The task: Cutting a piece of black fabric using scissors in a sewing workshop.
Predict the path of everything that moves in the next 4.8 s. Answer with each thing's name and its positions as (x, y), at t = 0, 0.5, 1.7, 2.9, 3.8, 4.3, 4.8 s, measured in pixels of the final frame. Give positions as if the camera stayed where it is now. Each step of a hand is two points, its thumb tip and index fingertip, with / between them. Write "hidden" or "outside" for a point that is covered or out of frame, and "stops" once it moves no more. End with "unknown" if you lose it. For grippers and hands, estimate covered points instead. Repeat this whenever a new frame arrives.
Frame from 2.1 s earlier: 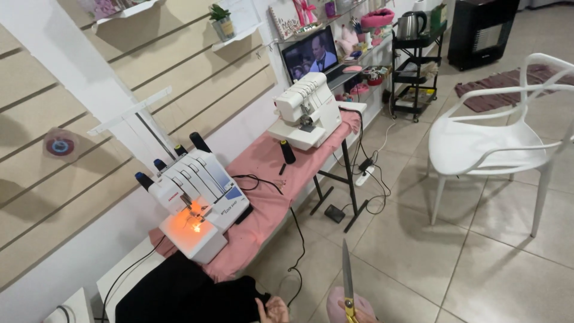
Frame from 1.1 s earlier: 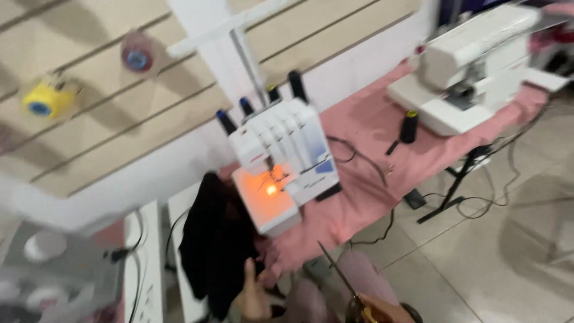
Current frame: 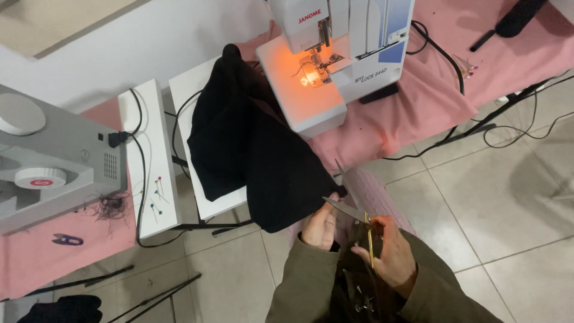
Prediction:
gold-handled scissors: (365, 218) (364, 217) (376, 233) (366, 214) (364, 213) (359, 212) (364, 206)
large piece of black fabric: (258, 151) (254, 150) (252, 145) (267, 151) (263, 164) (252, 188) (257, 188)
left hand: (329, 201)/(334, 195) (326, 205)/(333, 200) (322, 189)/(324, 186) (346, 203)/(348, 197) (349, 206)/(353, 203) (342, 201)/(355, 200) (348, 200)/(363, 201)
right hand: (354, 249)/(374, 219) (354, 248)/(376, 217) (366, 264)/(387, 233) (358, 244)/(373, 225) (357, 241)/(370, 221) (355, 237)/(368, 218) (357, 230)/(371, 213)

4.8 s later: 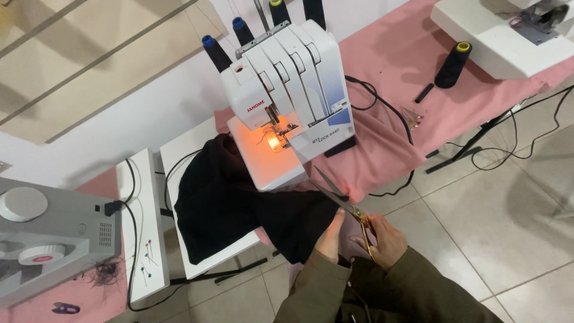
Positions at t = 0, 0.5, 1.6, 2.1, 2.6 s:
gold-handled scissors: (358, 214) (363, 207) (356, 230) (355, 220) (351, 216)
left hand: (340, 210)/(355, 210) (334, 211)/(344, 208) (332, 211)/(335, 209) (335, 209)/(341, 203) (333, 212)/(345, 204)
right hand: (353, 239)/(365, 221) (358, 234)/(370, 219) (354, 257)/(363, 246) (351, 248)/(361, 229) (349, 245)/(360, 224)

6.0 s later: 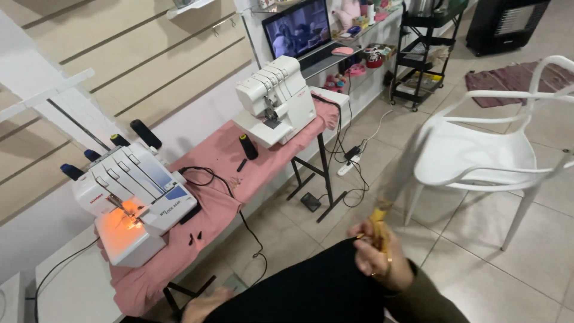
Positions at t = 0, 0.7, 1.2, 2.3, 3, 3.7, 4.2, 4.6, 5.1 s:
gold-handled scissors: (380, 210) (489, 248) (508, 258) (565, 317) (364, 294) (390, 291) (392, 303) (378, 301) (381, 301)
large piece of black fabric: (309, 292) (366, 274) (373, 303) (379, 320) outside (347, 319) outside outside outside
left hand: (215, 314)/(216, 314) (299, 231)/(318, 225) (310, 272)/(323, 256) (322, 307)/(322, 287) (311, 317)/(311, 299) (302, 258)/(304, 251) (321, 278)/(325, 273) (328, 288)/(328, 280) (329, 288)/(328, 281)
right hand: (354, 245)/(359, 233) (452, 273)/(467, 271) (471, 279)/(482, 277) (539, 288)/(537, 304) outside/(364, 305) outside/(392, 310) outside/(401, 300) outside/(389, 296) outside/(392, 298)

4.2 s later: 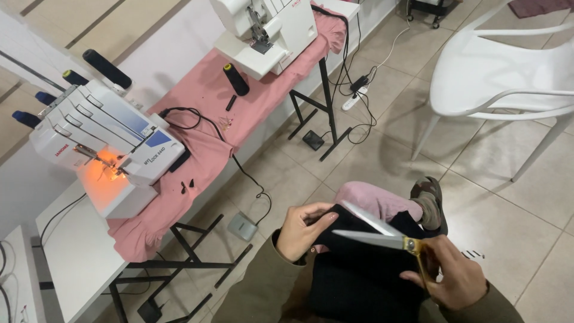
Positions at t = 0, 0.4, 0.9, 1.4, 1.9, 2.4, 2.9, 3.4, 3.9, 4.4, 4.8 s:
gold-handled scissors: (410, 244) (394, 241) (398, 241) (392, 241) (390, 246) (385, 252) (377, 256) (374, 257) (393, 257) (384, 256) (386, 259)
large piece of black fabric: (359, 269) (359, 277) (358, 277) (357, 281) (362, 277) (362, 281) (362, 275) (360, 277) (362, 274) stops
left hand: (335, 216)/(340, 212) (340, 226)/(342, 219) (342, 226)/(341, 220) (342, 227)/(340, 223) (345, 230)/(345, 223) (351, 240)/(349, 234) (350, 243)/(349, 239) (346, 239)/(342, 236) (343, 238)/(343, 232) (339, 244)/(342, 237) (343, 237)/(345, 232)
right hand: (405, 271)/(420, 242) (386, 272)/(407, 237) (391, 270)/(411, 240) (389, 268)/(408, 240) (390, 285)/(400, 254) (386, 288)/(397, 262) (377, 288)/(388, 267) (374, 282)/(383, 270) (396, 286)/(397, 268) (389, 290)/(397, 263) (390, 291)/(397, 267)

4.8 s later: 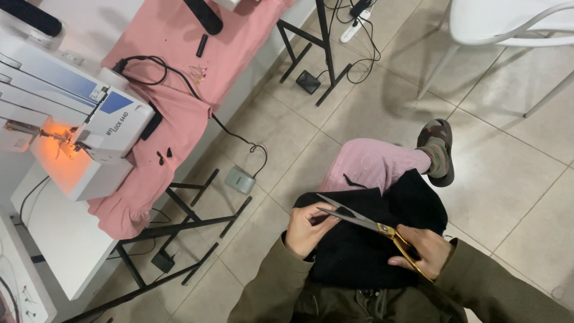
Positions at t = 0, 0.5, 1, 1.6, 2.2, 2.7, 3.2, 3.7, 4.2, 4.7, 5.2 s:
gold-handled scissors: (385, 230) (376, 231) (372, 234) (371, 231) (368, 227) (375, 229) (396, 215) (403, 212) (404, 214) (402, 217) (424, 200)
large piece of black fabric: (363, 249) (360, 251) (358, 256) (358, 255) (357, 253) (356, 256) (356, 248) (356, 248) (356, 248) (356, 248) (362, 272)
thin black fabric strip: (353, 182) (353, 182) (353, 182) (353, 182) (353, 182) (353, 182) (238, 181) (161, 180) (164, 177) (128, 200) (128, 200)
left hand: (337, 218)/(338, 212) (345, 223)/(344, 217) (343, 222)/(340, 218) (342, 219)/(342, 215) (343, 219)/(341, 214) (339, 220)/(338, 215) (343, 202)/(344, 196) (181, 172)/(175, 167) (183, 171)/(179, 166) (211, 165)/(201, 151) (317, 240)/(311, 222)
right hand: (390, 263)/(396, 237) (384, 263)/(390, 240) (377, 261)/(384, 243) (374, 257)/(379, 242) (376, 254)/(379, 243) (383, 258)/(387, 249) (383, 243)/(386, 237) (395, 238)/(402, 234) (396, 240)/(404, 238) (391, 239)/(398, 237) (411, 226)/(415, 217)

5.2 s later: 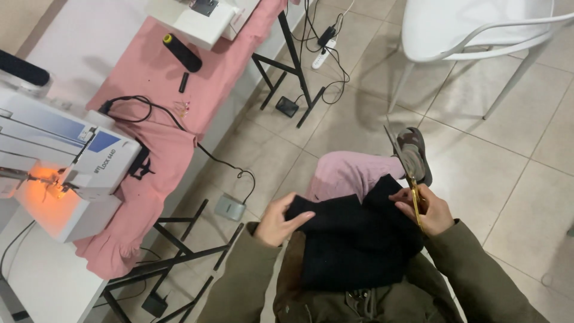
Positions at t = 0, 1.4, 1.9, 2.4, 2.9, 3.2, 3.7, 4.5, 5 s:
gold-handled scissors: (411, 180) (362, 200) (380, 183) (398, 198) (400, 227) (411, 214) (435, 187) (409, 116) (388, 55)
large piece of black fabric: (354, 240) (315, 242) (340, 221) (355, 223) (357, 220) (359, 221) (373, 238) (328, 171) (335, 194)
left hand: (312, 216)/(306, 200) (241, 197)/(239, 192) (288, 139)/(281, 127) (354, 241)/(353, 210) (346, 238)/(353, 211) (353, 240)/(358, 214) (360, 217)/(352, 200) (243, 226)/(248, 216) (335, 281)/(334, 254)
right hand: (400, 205)/(403, 197) (356, 234)/(362, 220) (364, 210)/(373, 198) (396, 229)/(397, 212) (415, 258)/(410, 247) (414, 245)/(413, 240) (419, 195)/(426, 188) (561, 130)/(571, 134) (368, 82)/(373, 66)

